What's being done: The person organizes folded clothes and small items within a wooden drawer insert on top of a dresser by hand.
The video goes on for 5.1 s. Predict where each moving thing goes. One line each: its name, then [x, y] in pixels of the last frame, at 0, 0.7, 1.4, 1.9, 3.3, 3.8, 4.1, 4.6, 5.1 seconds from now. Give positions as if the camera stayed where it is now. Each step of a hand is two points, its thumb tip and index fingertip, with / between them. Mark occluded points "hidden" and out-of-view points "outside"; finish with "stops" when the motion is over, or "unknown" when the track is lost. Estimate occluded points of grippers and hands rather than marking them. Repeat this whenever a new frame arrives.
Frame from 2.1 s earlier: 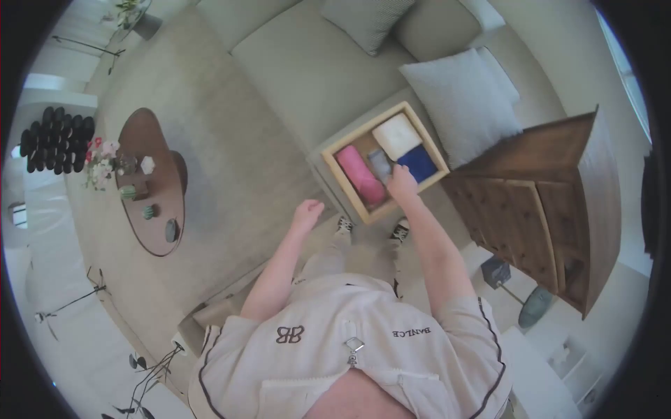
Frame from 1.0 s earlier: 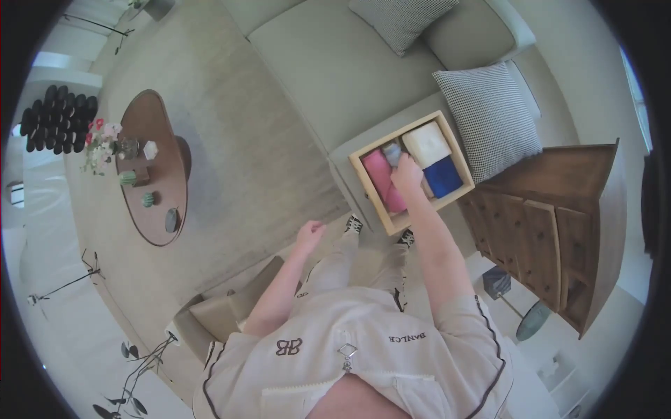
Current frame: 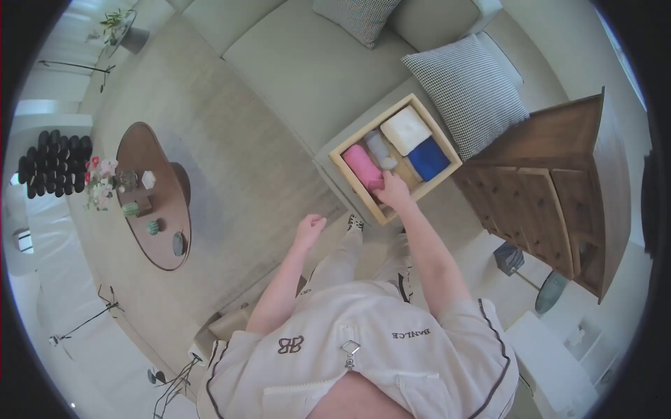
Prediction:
wooden drawer with folded clothes: [396, 158] [396, 158] [395, 157] [410, 172] [520, 308] [555, 312] [561, 306] [565, 304] [567, 304]
rolled gray socks: [380, 150] [371, 150] [376, 153] [390, 175] [507, 314] [544, 315] [550, 306] [554, 302] [557, 298]
left hand: [323, 218]/[321, 217] [322, 222]/[320, 222] [348, 144]/[337, 145] [359, 184]/[351, 190] [516, 310]/[517, 283] [551, 308]/[554, 285] [562, 300]/[562, 277] [569, 291]/[566, 271] [571, 288]/[567, 268]
right hand: [374, 189]/[385, 178] [381, 167]/[383, 151] [362, 223]/[361, 237] [391, 213]/[385, 214] [498, 347]/[495, 339] [537, 347]/[530, 342] [544, 338]/[537, 332] [550, 332]/[542, 329] [555, 329]/[547, 326]

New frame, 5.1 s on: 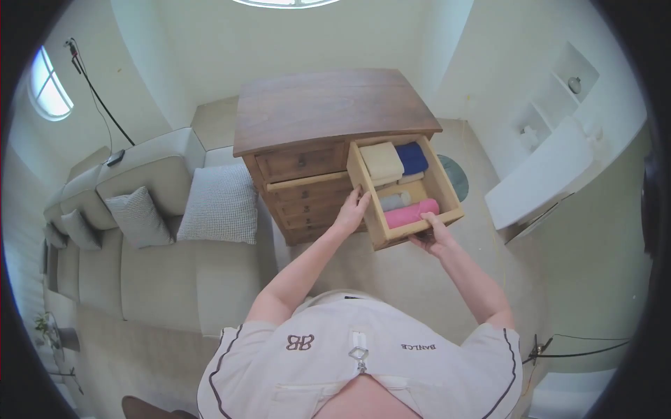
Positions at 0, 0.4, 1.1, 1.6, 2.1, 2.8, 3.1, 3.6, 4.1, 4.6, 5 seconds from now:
wooden drawer with folded clothes: [405, 189] [401, 178] [393, 163] [393, 162] [388, 153] stops
rolled gray socks: [394, 201] [387, 184] [374, 156] [375, 153] hidden hidden hidden hidden hidden hidden hidden
wooden drawer with bamboo sticks: [302, 161] [302, 161] [302, 161] [302, 161] [302, 161] [302, 161] [302, 161] [303, 162] [303, 165] [305, 174] [307, 174]
left hand: [367, 191]/[359, 185] [358, 186]/[352, 186] [351, 211]/[351, 214] [308, 245]/[306, 249] [302, 251]/[302, 256] [300, 252]/[301, 257] [298, 244]/[297, 249] [291, 244]/[294, 248] [258, 209]/[264, 209] [258, 187]/[266, 190] [255, 177]/[267, 183]
right hand: [420, 213]/[421, 219] [412, 191]/[415, 198] [406, 174]/[403, 179] [398, 175]/[400, 176] [391, 159]/[395, 160] [387, 150]/[391, 151] [386, 152]/[388, 158] [305, 158]/[299, 169] [310, 178]/[298, 189] [313, 197]/[303, 208] [365, 174]/[361, 178]

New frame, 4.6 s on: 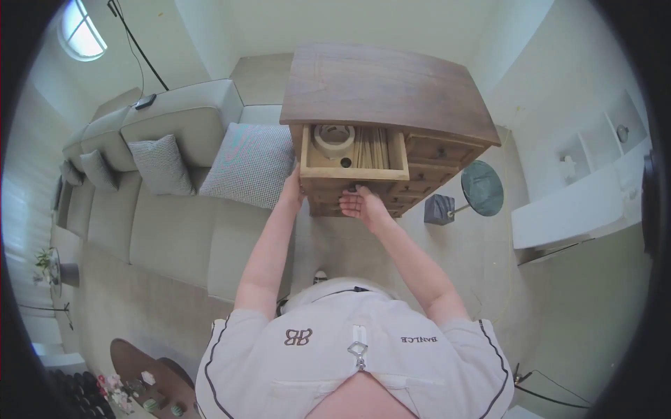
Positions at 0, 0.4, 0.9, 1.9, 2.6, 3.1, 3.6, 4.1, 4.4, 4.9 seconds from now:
wooden drawer with bamboo sticks: [353, 157] [354, 157] [355, 164] [350, 217] [266, 260] [229, 252] [236, 253] [225, 256] stops
roll of white tape: [334, 135] [333, 136] [336, 147] [330, 216] [255, 268] [222, 261] [231, 262] [219, 265] [219, 263] [214, 259]
left hand: [300, 161]/[307, 165] [299, 149]/[310, 157] [307, 158]/[317, 166] [302, 230]/[308, 230] [247, 290]/[255, 285] [214, 279]/[222, 275] [229, 288]/[239, 290] [227, 303]/[236, 297] [229, 300]/[239, 295] [233, 298]/[244, 295]
right hand: [358, 184]/[345, 193] [415, 171]/[409, 173] [405, 167]/[393, 172] [403, 222]/[392, 220] [309, 242]/[309, 246] [259, 231]/[264, 237] [251, 234]/[257, 237] [236, 225]/[239, 223] [234, 265]/[226, 262] [225, 262]/[223, 259]

